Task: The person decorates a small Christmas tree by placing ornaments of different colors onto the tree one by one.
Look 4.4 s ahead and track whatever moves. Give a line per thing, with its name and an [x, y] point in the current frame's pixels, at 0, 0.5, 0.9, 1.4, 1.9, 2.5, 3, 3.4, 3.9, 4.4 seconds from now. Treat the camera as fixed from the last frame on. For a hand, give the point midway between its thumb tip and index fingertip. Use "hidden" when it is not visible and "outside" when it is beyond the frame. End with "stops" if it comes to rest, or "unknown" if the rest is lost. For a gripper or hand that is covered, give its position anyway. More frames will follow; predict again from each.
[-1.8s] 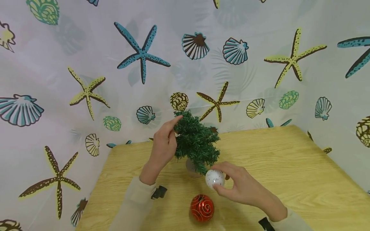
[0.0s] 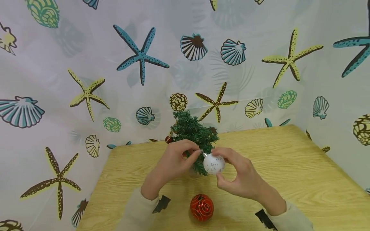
white glittery ball ornament: [214, 164] [211, 165] [209, 166] [206, 160] [206, 165] [207, 163] [202, 161] [202, 157] [202, 155] [201, 160]
left hand: [201, 152] [198, 145] [203, 145] [207, 147] [209, 151] [203, 152] [198, 144] [195, 137] [195, 135] [195, 139]
right hand: [214, 162] [211, 164] [211, 167] [212, 156] [208, 153] [206, 153] [205, 145] [203, 139] [203, 137] [201, 142]

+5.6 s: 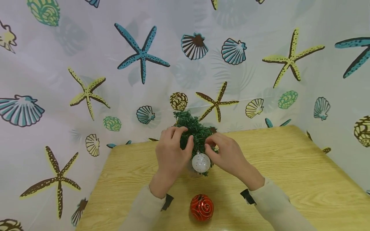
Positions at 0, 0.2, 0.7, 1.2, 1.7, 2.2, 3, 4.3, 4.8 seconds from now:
white glittery ball ornament: [201, 163] [201, 163] [201, 163] [201, 163] [189, 163] [176, 162] hidden hidden hidden
red ball ornament with gold swirls: [202, 208] [202, 208] [202, 208] [202, 208] [202, 208] [202, 208] [200, 204] [202, 175] [204, 167]
left hand: [191, 132] [192, 125] [195, 125] [194, 124] [189, 124] [185, 125] [182, 123] [191, 137] [198, 150]
right hand: [206, 144] [208, 146] [210, 148] [212, 160] [210, 174] [202, 189] [197, 198] [204, 173] [206, 167]

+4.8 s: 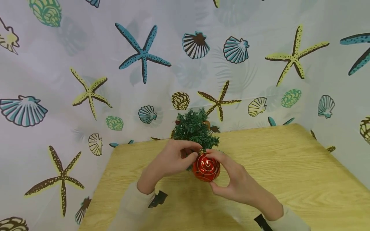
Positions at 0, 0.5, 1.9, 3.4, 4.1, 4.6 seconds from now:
red ball ornament with gold swirls: [206, 167] [206, 167] [203, 170] [202, 170] [200, 162] [200, 163]
left hand: [200, 150] [199, 152] [200, 144] [198, 152] [194, 140] [194, 139]
right hand: [209, 167] [209, 167] [208, 165] [202, 151] [201, 140] [201, 140]

